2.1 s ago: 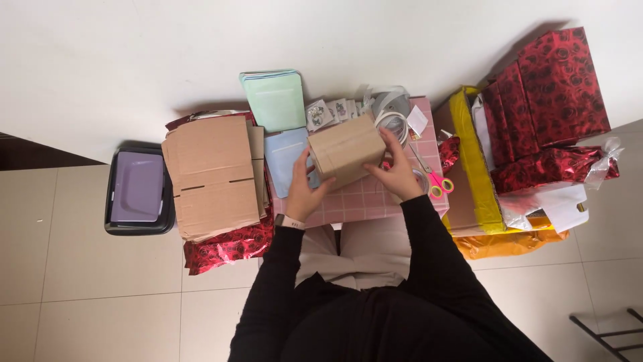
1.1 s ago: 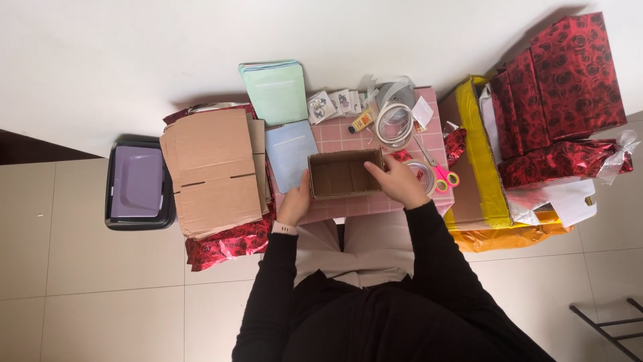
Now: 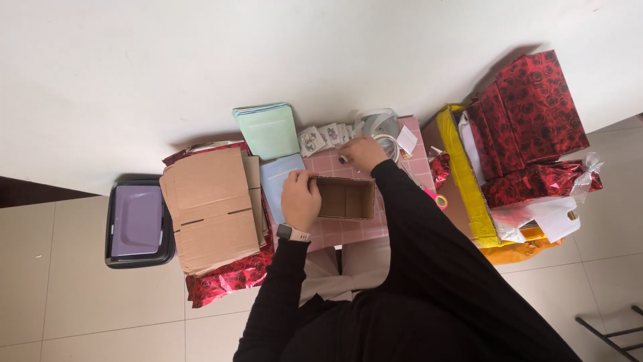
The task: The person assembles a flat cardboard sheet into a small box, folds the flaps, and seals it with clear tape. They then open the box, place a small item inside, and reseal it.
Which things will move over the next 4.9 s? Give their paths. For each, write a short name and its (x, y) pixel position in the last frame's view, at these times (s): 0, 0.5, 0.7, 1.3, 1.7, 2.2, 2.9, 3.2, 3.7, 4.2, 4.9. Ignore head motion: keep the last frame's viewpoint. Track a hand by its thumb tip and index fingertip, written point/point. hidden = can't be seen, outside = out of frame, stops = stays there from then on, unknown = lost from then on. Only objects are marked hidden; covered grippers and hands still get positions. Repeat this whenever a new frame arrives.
small yellow tube with black cap: (345, 159) (347, 145) (348, 138) (351, 129) (342, 175) (328, 198) (338, 203) stops
small clear packet with printed card: (311, 141) (311, 141) (311, 141) (311, 141) (311, 141) (311, 141) (311, 141) (311, 141) (311, 141) (313, 134) (332, 139)
left hand: (311, 181)/(317, 177) (364, 160)/(352, 146) (361, 160)/(351, 145) (356, 160)/(348, 141) (328, 180)/(332, 169) (323, 213)/(322, 191) (323, 215)/(321, 197) (323, 209)/(320, 194) (321, 175)/(320, 165) (316, 147)/(310, 142) (318, 161)/(314, 141)
right hand: (351, 159)/(341, 154) (347, 148)/(340, 140) (353, 143)/(344, 131) (353, 138)/(349, 124) (340, 185)/(339, 170) (334, 207)/(332, 194) (329, 204)/(334, 205) (326, 167)/(321, 164) (320, 142)/(324, 134) (321, 138)/(323, 133) (352, 150)/(348, 139)

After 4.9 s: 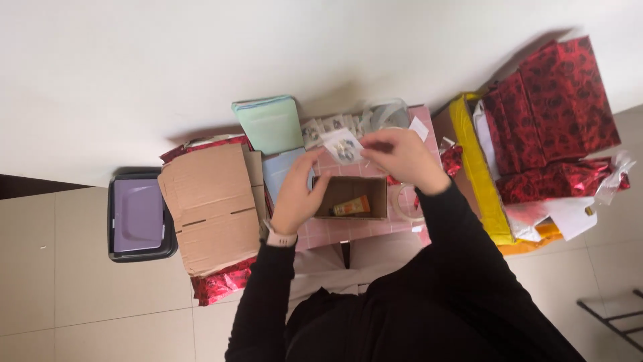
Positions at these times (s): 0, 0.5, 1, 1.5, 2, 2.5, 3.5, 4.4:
small clear packet with printed card: (343, 148) (342, 215) (343, 216) (353, 240) stops
left hand: (328, 170)/(323, 147) (324, 201)/(328, 186) (319, 200)/(328, 189) (342, 216)/(328, 186) (339, 213)/(322, 206) (325, 216)/(329, 183) (337, 221)/(326, 179) (361, 167)/(349, 166)
right hand: (364, 157)/(359, 145) (357, 202)/(350, 201) (352, 195)/(355, 195) (355, 218)/(356, 196) (354, 210)/(360, 205) (356, 218)/(366, 215) (355, 225)/(352, 223) (352, 230)/(350, 221)

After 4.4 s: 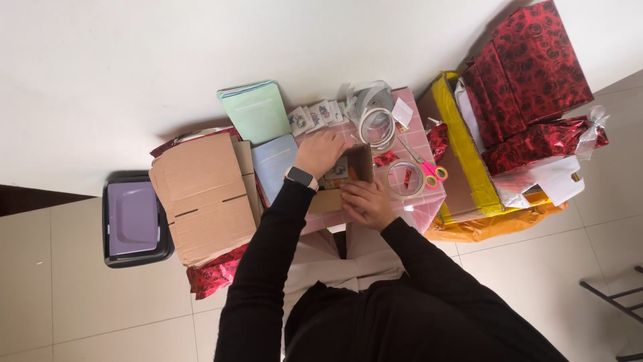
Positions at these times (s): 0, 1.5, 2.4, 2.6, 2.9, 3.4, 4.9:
small brown cardboard box: (338, 177) (330, 163) (328, 159) (327, 156) (327, 156) (326, 155) (329, 163)
left hand: (347, 144)/(335, 145) (319, 176)/(317, 159) (329, 184)/(323, 174) (328, 180)/(312, 164) (320, 174)/(302, 163) (319, 171)/(301, 155) (319, 176)/(318, 153)
right hand: (342, 205)/(340, 196) (342, 193)/(366, 150) (348, 179)/(346, 168) (347, 173)/(347, 167) (346, 167)/(350, 157) (342, 165)/(354, 124) (336, 175)/(334, 151)

